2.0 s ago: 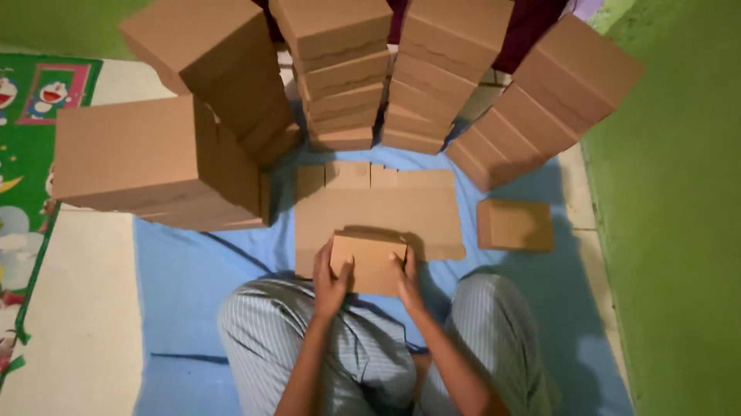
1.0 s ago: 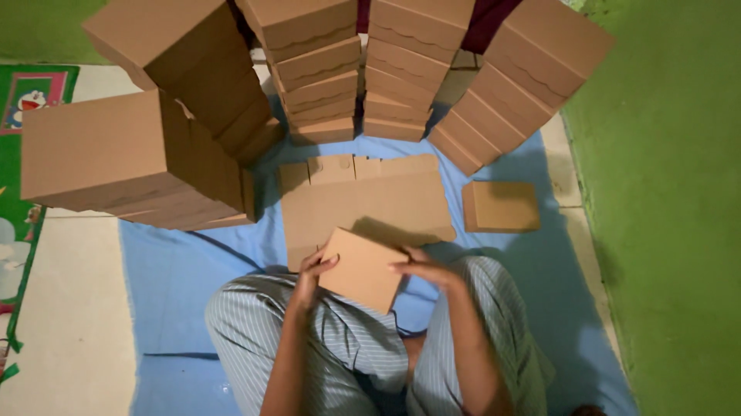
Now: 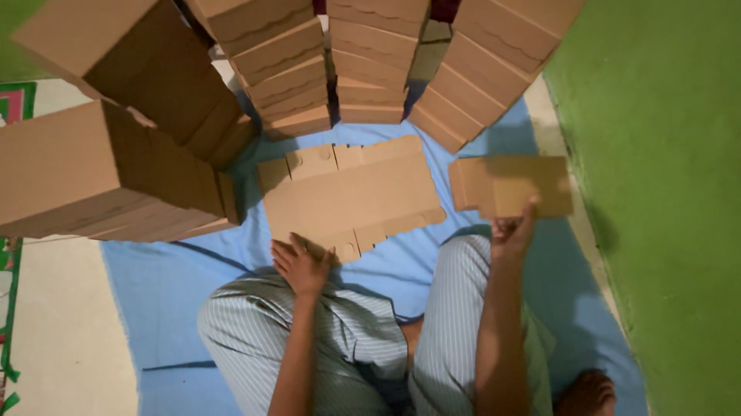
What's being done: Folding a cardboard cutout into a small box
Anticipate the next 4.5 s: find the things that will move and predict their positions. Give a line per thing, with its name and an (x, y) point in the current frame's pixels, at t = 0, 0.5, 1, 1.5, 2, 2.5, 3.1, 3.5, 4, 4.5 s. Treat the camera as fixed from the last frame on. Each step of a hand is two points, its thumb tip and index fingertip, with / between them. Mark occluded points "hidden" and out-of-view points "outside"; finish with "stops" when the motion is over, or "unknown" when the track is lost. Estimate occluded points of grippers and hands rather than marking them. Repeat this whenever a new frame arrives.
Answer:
small folded cardboard box: (527, 187) (510, 177) (506, 174) (504, 187) stops
left hand: (333, 256)/(292, 236) (333, 256)/(294, 234) (334, 253)/(296, 233) (333, 255)/(297, 233) (336, 258)/(308, 238) (320, 253)/(280, 236) (300, 259)/(293, 236) (308, 240)/(296, 245) (319, 254)/(311, 245) (308, 245)/(320, 253)
right hand: (542, 200)/(519, 216) (516, 185)/(503, 205) (515, 187)/(505, 204) (520, 192)/(505, 207) (398, 227)/(415, 204) (365, 254)/(382, 223) (356, 263)/(367, 229) (349, 264)/(355, 236) (350, 267)/(344, 246) (356, 257)/(358, 227)

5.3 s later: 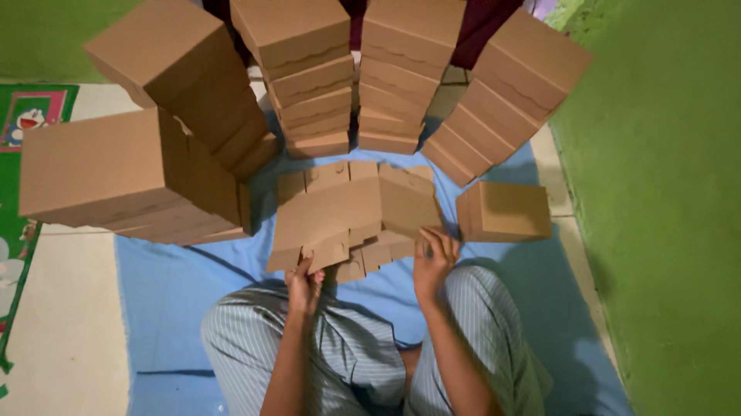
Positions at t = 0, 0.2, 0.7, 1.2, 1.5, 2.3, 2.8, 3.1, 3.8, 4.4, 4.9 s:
cardboard box cutout: (364, 210) (368, 209) (386, 209) (401, 219) (396, 226) (370, 228) (352, 209) (350, 209) stops
left hand: (308, 255)/(310, 260) (304, 251)/(309, 246) (328, 262)/(337, 249) (300, 246)/(330, 239) (344, 276)/(336, 259) (330, 285)/(305, 272) (344, 275)/(319, 273) (351, 276)/(332, 268) (376, 287)/(366, 288) (375, 268)/(375, 266) (391, 255)/(385, 256)
right hand: (417, 237)/(417, 231) (425, 230)/(423, 227) (449, 226)/(453, 228) (483, 245)/(485, 232) (473, 245)/(471, 243) (444, 228)/(439, 215) (412, 255)/(416, 253) (399, 253)/(410, 253) (400, 246)/(404, 247) (404, 246)/(408, 247) (398, 253)/(400, 253)

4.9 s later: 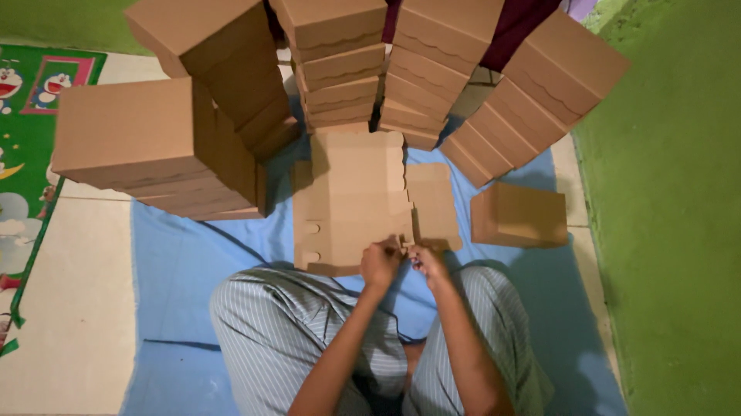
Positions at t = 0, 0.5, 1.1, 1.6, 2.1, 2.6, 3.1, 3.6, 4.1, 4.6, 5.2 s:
left hand: (402, 251)/(395, 252) (393, 252)/(396, 250) (395, 250)/(397, 245) (396, 249)/(401, 243) (406, 254)/(399, 248) (402, 250)/(398, 247) (393, 245)/(398, 231) (312, 262)/(308, 250) (309, 258)/(312, 244) (325, 263)/(326, 264) (328, 265)/(331, 269)
right hand: (407, 250)/(409, 250) (405, 254)/(408, 253) (403, 247)/(409, 248) (403, 248)/(407, 249) (406, 251)/(409, 250) (407, 248)/(409, 248) (406, 253)/(407, 254) (406, 254)/(408, 253) (326, 290)/(330, 280) (347, 268)/(351, 270) (343, 270)/(346, 270)

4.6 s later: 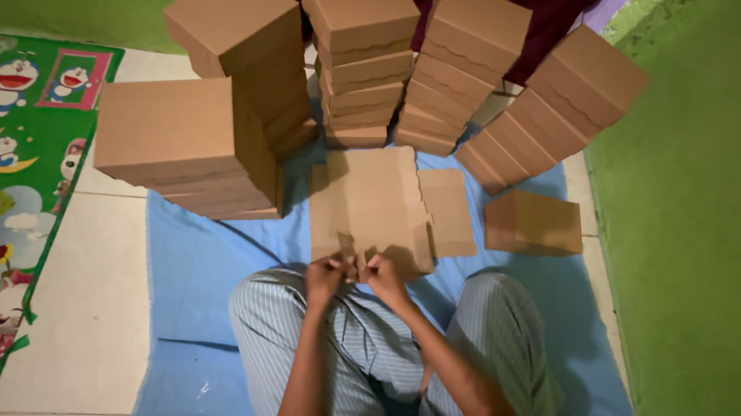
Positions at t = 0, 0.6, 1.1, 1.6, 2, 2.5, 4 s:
left hand: (342, 264)/(343, 265) (344, 266)/(346, 270) (335, 271)/(341, 278) (346, 263)/(341, 269) (360, 267)/(344, 261) (352, 288)/(349, 266) (357, 285)/(344, 255)
right hand: (363, 270)/(367, 271) (360, 271)/(362, 271) (352, 263)/(353, 262) (350, 268)/(350, 264) (361, 271)/(353, 268) (371, 273)/(365, 276) (407, 244)/(423, 226)

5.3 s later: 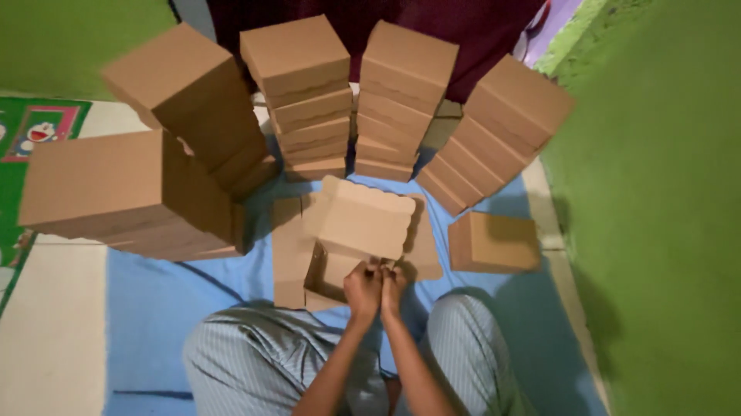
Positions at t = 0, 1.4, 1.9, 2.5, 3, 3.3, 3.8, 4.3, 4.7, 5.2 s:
cardboard box cutout: (358, 243) (347, 257) (348, 262) (350, 256) (347, 252) (348, 254) (355, 248) (370, 251) (375, 256) (378, 265)
left hand: (377, 270)/(374, 273) (377, 281)/(373, 268) (377, 279)/(375, 269) (376, 268)/(374, 261) (374, 273)/(370, 268) (324, 288)/(315, 260) (323, 284)/(313, 267) (332, 296)/(317, 276) (329, 299)/(327, 276) (330, 277)/(318, 272)
right hand: (386, 265)/(386, 267) (377, 269)/(382, 271) (383, 273)/(389, 273) (386, 274)/(391, 270) (365, 270)/(377, 272) (379, 274)/(383, 274) (387, 262)/(398, 256) (311, 266)/(320, 259) (343, 262)/(342, 259) (359, 246)/(359, 245)

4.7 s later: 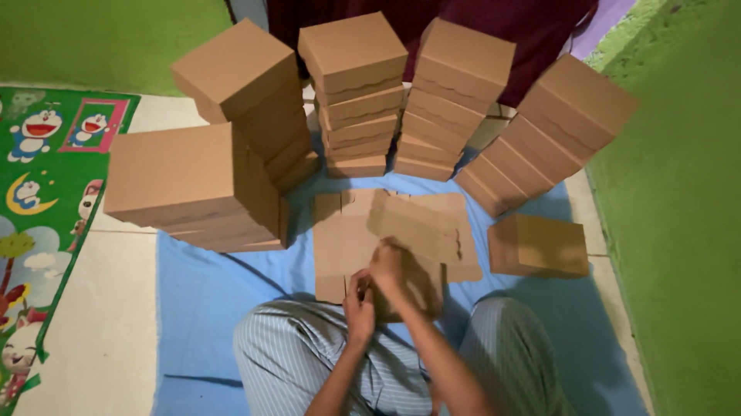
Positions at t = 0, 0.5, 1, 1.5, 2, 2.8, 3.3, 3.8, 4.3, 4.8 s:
cardboard box cutout: (413, 254) (413, 263) (398, 252) (390, 249) (389, 255) (389, 255) (388, 257) (383, 255) (391, 258) (401, 253)
left hand: (368, 294)/(367, 272) (370, 273)/(357, 268) (365, 271)/(361, 266) (350, 272)/(353, 271) (348, 272)/(352, 278) (353, 276)/(350, 277) (358, 276)/(350, 279) (356, 283)/(355, 284) (358, 281)/(359, 279) (383, 259)/(372, 253)
right hand: (379, 259)/(378, 256) (392, 244)/(392, 243) (374, 249)/(368, 254) (358, 272)/(361, 270) (358, 278)/(363, 274) (358, 277)/(362, 270) (367, 279)/(367, 275) (381, 273)/(378, 273) (441, 237)/(446, 232) (453, 235)/(451, 235)

